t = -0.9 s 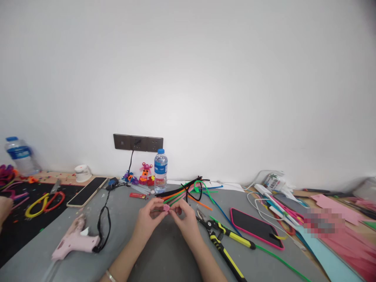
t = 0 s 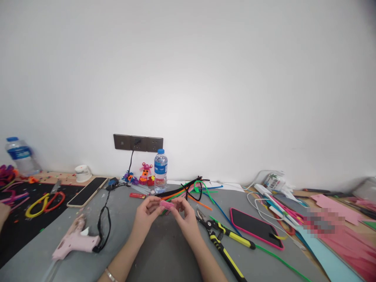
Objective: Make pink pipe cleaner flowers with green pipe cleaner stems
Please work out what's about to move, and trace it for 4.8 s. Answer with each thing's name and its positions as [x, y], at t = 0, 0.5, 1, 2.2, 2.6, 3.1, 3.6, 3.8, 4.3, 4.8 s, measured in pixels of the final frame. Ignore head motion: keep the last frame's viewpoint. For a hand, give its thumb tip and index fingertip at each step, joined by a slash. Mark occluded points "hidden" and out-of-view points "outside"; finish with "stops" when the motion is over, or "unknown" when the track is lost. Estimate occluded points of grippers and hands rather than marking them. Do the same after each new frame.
yellow and black cutters: [219, 233] [219, 233] [219, 233] [217, 236] [221, 229] [252, 234] [242, 242] [238, 241] [219, 189] [212, 198]
long green pipe cleaner: [263, 249] [263, 249] [263, 249] [263, 249] [263, 249] [263, 249] [240, 235] [231, 229] [210, 216] [189, 205]
left hand: [164, 207]/[160, 201] [165, 206]/[161, 203] [165, 206]/[163, 203] [163, 205]/[161, 206] [164, 207]/[165, 206] [166, 209]/[166, 208] [167, 209]/[166, 210] [167, 209]/[165, 210] [164, 207]/[164, 207] [162, 205]/[162, 208]
right hand: [173, 206]/[172, 204] [173, 205]/[172, 206] [174, 205]/[171, 204] [229, 260]/[226, 232] [231, 246]/[221, 219] [253, 248]/[246, 230] [254, 257]/[244, 238] [252, 256]/[239, 236] [211, 189]/[211, 187] [209, 203]/[208, 192]

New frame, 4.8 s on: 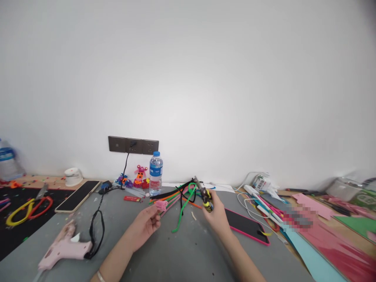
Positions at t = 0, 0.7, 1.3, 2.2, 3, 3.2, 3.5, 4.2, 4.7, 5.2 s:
pink pipe cleaner flower: [161, 205] [164, 211] [164, 211] [164, 209] [160, 214] [160, 214] [160, 214] [161, 213] [160, 211] [165, 217]
yellow and black cutters: [206, 199] [187, 217] [187, 220] [187, 218] [185, 221] [185, 221] [186, 221] [186, 220] [193, 211] [188, 216]
left hand: [158, 207]/[157, 210] [162, 211]/[161, 215] [161, 211]/[159, 216] [162, 211]/[162, 207] [162, 213]/[164, 210] [163, 213]/[164, 210] [162, 214]/[164, 209] [162, 215]/[160, 212] [160, 212]/[159, 211] [166, 220]/[164, 217]
right hand: [203, 204]/[202, 194] [190, 224]/[184, 209] [190, 226]/[185, 215] [191, 227]/[186, 214] [191, 229]/[185, 219] [190, 229]/[185, 219] [190, 229]/[185, 219] [191, 229]/[185, 219] [195, 219]/[192, 204] [197, 223]/[186, 206]

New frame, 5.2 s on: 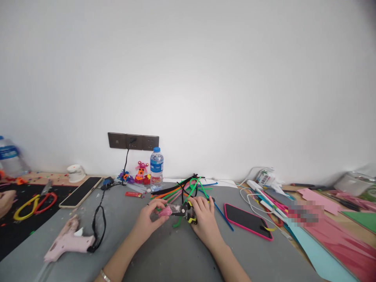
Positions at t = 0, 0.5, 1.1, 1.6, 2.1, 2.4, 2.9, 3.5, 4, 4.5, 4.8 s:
pink pipe cleaner flower: [166, 212] [167, 217] [169, 222] [169, 220] [167, 212] [161, 205] [168, 214] [161, 206] stops
left hand: [166, 215]/[165, 213] [168, 220]/[167, 217] [167, 223]/[168, 220] [169, 222]/[169, 219] [168, 214]/[169, 213] [163, 206]/[164, 205] [169, 217]/[170, 215] [162, 208]/[161, 204] [161, 204]/[160, 204] [164, 207]/[163, 207] [161, 209]/[157, 210]
right hand: [198, 218]/[187, 201] [197, 218]/[187, 202] [199, 219]/[188, 201] [197, 218]/[187, 201] [196, 219]/[186, 201] [197, 218]/[187, 201] [196, 219]/[186, 201] [197, 216]/[190, 199] [192, 222]/[186, 206] stops

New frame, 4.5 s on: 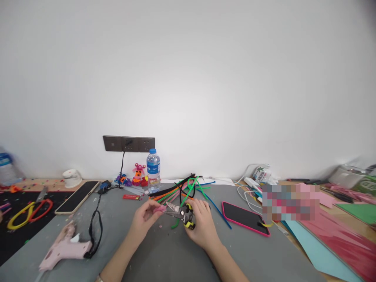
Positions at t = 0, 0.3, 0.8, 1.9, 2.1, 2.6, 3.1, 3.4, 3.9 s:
yellow and black cutters: [187, 216] [186, 218] [183, 219] [185, 217] [187, 216] [178, 220] [180, 224] [182, 224] [185, 226]
left hand: [161, 209]/[161, 209] [159, 211]/[154, 212] [156, 212]/[154, 215] [159, 207]/[162, 209] [160, 209]/[158, 206] [159, 209]/[153, 207] [160, 212]/[153, 211] [160, 213]/[154, 213] [162, 216]/[155, 215]
right hand: [191, 221]/[185, 206] [189, 222]/[184, 208] [186, 224]/[181, 210] [190, 222]/[184, 212] [190, 221]/[185, 208] [185, 228]/[179, 214] [184, 233]/[179, 220] [187, 235]/[182, 224] [190, 236]/[184, 223]

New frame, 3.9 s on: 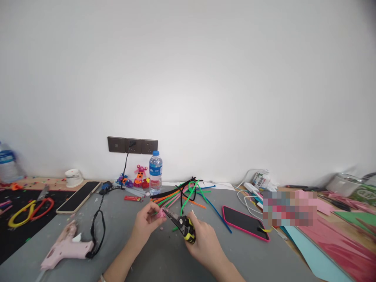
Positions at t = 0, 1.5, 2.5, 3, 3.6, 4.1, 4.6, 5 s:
pink pipe cleaner flower: [161, 214] [165, 220] [167, 217] [162, 210] [160, 210] [162, 213] [159, 206] [163, 217]
yellow and black cutters: [186, 228] [191, 229] [195, 224] [188, 229] [181, 232] [186, 228] [197, 225] [213, 234]
left hand: [165, 217]/[157, 216] [168, 223]/[166, 219] [168, 217]/[165, 216] [163, 213]/[155, 216] [159, 214]/[154, 220] [161, 215]/[155, 222] [160, 207]/[159, 205] [166, 212]/[165, 213]
right hand: [192, 239]/[186, 225] [196, 240]/[190, 229] [198, 235]/[190, 217] [193, 240]/[186, 220] [185, 245]/[179, 225] [190, 238]/[186, 226] [201, 237]/[195, 220] [216, 243]/[214, 233]

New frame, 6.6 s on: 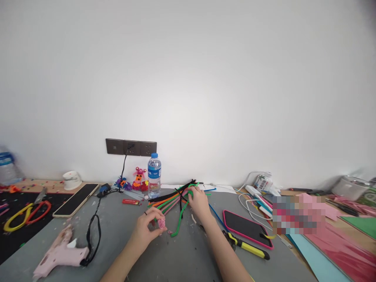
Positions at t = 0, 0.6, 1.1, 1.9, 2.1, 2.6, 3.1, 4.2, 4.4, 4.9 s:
pink pipe cleaner flower: [162, 224] [163, 221] [164, 222] [163, 223] [163, 223] [164, 225] [165, 220] [162, 213] stops
long green pipe cleaner: [182, 212] [188, 216] [190, 215] [190, 226] stops
curved green pipe cleaner: [196, 186] [198, 183] [205, 178] [178, 183] [171, 187] [179, 185] stops
left hand: [165, 226]/[163, 226] [165, 226]/[168, 216] [165, 226]/[168, 218] [163, 228]/[167, 220] [163, 226]/[167, 220] [162, 226]/[167, 223] [164, 222]/[163, 217] [161, 214]/[159, 212] [161, 214]/[159, 213] [162, 217]/[161, 210]
right hand: [192, 194]/[188, 191] [197, 185]/[196, 186] [209, 180]/[204, 185] [179, 189]/[175, 192] [170, 196]/[167, 197] [179, 188]/[174, 190] [178, 198]/[179, 196] [166, 212]/[165, 214] [165, 211]/[165, 215] [166, 212]/[165, 204]

